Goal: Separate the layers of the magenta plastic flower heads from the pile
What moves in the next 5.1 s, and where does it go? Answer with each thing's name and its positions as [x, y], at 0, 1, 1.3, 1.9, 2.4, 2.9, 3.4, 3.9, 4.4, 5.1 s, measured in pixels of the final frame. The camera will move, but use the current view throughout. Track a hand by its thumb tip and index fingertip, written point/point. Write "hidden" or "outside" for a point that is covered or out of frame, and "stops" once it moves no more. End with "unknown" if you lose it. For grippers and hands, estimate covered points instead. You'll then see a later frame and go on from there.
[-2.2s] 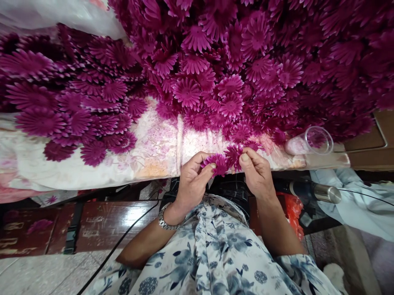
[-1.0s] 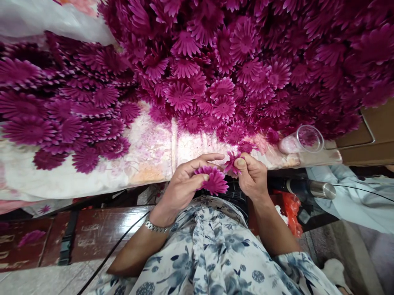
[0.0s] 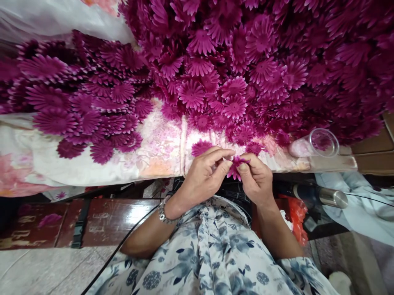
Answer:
magenta plastic flower head stack: [202, 149] [202, 149] [202, 149] [202, 149] [202, 149] [202, 149] [202, 149] [202, 152] [206, 158] [216, 166]
thin magenta plastic flower head: [235, 167] [230, 167] [233, 168] [235, 167] [229, 171] [219, 165] [227, 165] hidden hidden hidden
left hand: [229, 162]/[237, 158] [227, 163]/[226, 164] [220, 164]/[223, 157] [231, 169]/[234, 174] [229, 171]/[228, 179] [218, 166]/[215, 174] [229, 168]/[227, 173] [206, 152]/[200, 144] [212, 159]/[204, 154] [228, 163]/[218, 165]
right hand: [238, 164]/[235, 167] [232, 166]/[237, 152] [236, 164]/[238, 167] [228, 174]/[235, 174] [231, 176]/[231, 178] [262, 163]/[260, 167] [233, 167]/[232, 165] [262, 147]/[265, 135] [211, 166]/[212, 153] [230, 159]/[227, 158]

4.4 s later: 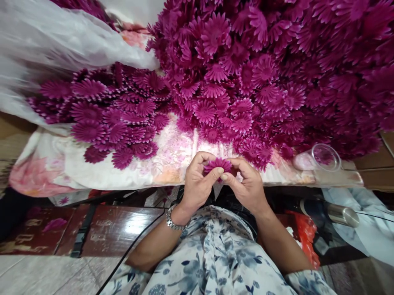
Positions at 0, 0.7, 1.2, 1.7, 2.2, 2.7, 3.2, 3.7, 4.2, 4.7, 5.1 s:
magenta plastic flower head stack: [217, 167] [226, 175] [226, 168] [227, 174] [222, 169] [221, 169] [228, 170] [225, 168] [220, 168] [224, 170] [223, 171]
left hand: [223, 168]/[215, 163] [238, 172]/[228, 174] [228, 167]/[226, 164] [232, 172]/[231, 168] [230, 170]/[230, 168] [224, 167]/[223, 166] [234, 170]/[232, 176] [228, 168]/[228, 172] [223, 167]/[218, 176] [229, 168]/[223, 181] [225, 167]/[216, 181]
right hand: [222, 174]/[223, 163] [239, 169]/[237, 168] [239, 165]/[239, 158] [237, 166]/[231, 166] [229, 170]/[228, 168] [275, 145]/[277, 139] [237, 166]/[232, 167] [233, 165]/[234, 161] [253, 147]/[248, 145] [228, 168]/[227, 170] [235, 164]/[234, 168]

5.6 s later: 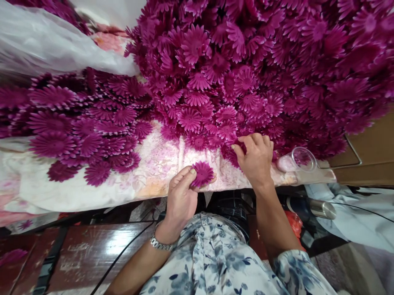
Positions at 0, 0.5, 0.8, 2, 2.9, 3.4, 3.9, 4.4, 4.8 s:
magenta plastic flower head stack: [202, 175] [206, 171] [209, 163] [214, 150] [211, 169] [214, 179] [215, 181] [214, 171] [217, 170]
left hand: [201, 170]/[197, 177] [208, 163]/[202, 167] [210, 152]/[209, 148] [224, 138]/[223, 133] [214, 167]/[210, 151] [218, 177]/[222, 162] [220, 183]/[222, 165] [214, 167]/[211, 161] [220, 167]/[219, 160]
right hand: [236, 145]/[241, 144] [237, 143]/[242, 139] [242, 141]/[242, 142] [256, 147]/[261, 134] [256, 166]/[253, 159] [217, 182]/[217, 179] [223, 178]/[218, 179] [258, 136]/[258, 126] [219, 169]/[219, 170]

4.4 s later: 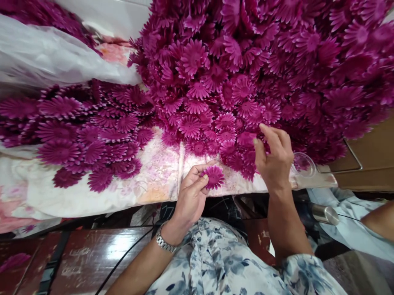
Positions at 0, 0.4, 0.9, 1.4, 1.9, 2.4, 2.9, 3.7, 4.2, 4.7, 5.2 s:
magenta plastic flower head stack: [213, 177] [216, 176] [208, 173] [211, 173] [210, 176] [206, 179] [209, 183] [203, 179] [203, 183] [196, 177] [200, 177]
left hand: [213, 173]/[210, 167] [219, 173]/[217, 166] [209, 171]/[208, 162] [216, 174]/[214, 163] [216, 176]/[215, 172] [212, 173]/[207, 179] [208, 170]/[205, 187] [210, 176]/[208, 181] [209, 174]/[207, 191] [204, 173]/[201, 179] [208, 171]/[204, 176]
right hand: [256, 142]/[256, 132] [218, 174]/[218, 175] [249, 153]/[248, 148] [216, 172]/[214, 174] [217, 174]/[214, 173] [227, 176]/[221, 173] [214, 181]/[213, 175] [234, 163]/[234, 153] [209, 184]/[209, 181] [241, 149]/[240, 148] [219, 174]/[215, 168]

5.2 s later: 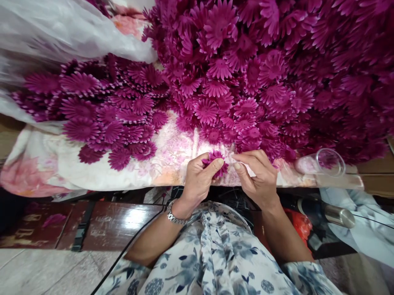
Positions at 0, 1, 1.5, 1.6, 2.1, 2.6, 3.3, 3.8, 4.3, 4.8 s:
magenta plastic flower head stack: [215, 165] [215, 167] [213, 175] [212, 168] [220, 168] [223, 174] [216, 169] [220, 180] [221, 177] [223, 180]
magenta plastic petal layer: hidden hidden [245, 150] [264, 125] hidden hidden hidden hidden hidden hidden
left hand: [225, 159]/[220, 165] [223, 163]/[216, 171] [221, 164]/[213, 175] [218, 160]/[211, 171] [229, 164]/[216, 173] [230, 171]/[224, 180] [223, 166]/[214, 175] [223, 171]/[217, 187] [226, 178]/[221, 177] [228, 178]/[217, 181]
right hand: [236, 164]/[233, 158] [232, 166]/[227, 159] [251, 147]/[249, 150] [270, 131]/[267, 130] [225, 173]/[226, 166] [229, 171]/[229, 174] [241, 165]/[237, 156] [224, 177]/[225, 178] [229, 177]/[229, 180] [232, 175]/[232, 179]

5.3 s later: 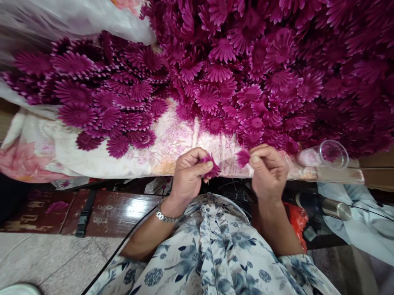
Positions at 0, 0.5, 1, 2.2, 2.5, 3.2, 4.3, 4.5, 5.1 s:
magenta plastic flower head stack: [210, 167] [221, 160] [229, 159] [236, 161] [236, 159] [233, 160] [240, 160] [238, 161] [235, 163]
left hand: [220, 163]/[210, 166] [226, 159]/[217, 154] [235, 157]/[227, 153] [241, 159]/[234, 155] [241, 159]/[233, 155] [241, 158]/[232, 166] [238, 165]/[238, 162] [240, 165]/[240, 161] [241, 162]/[239, 160]
right hand: [250, 158]/[249, 161] [288, 140]/[285, 139] [279, 145]/[279, 137] [283, 140]/[283, 134] [283, 136]/[288, 127] [242, 165]/[242, 161] stops

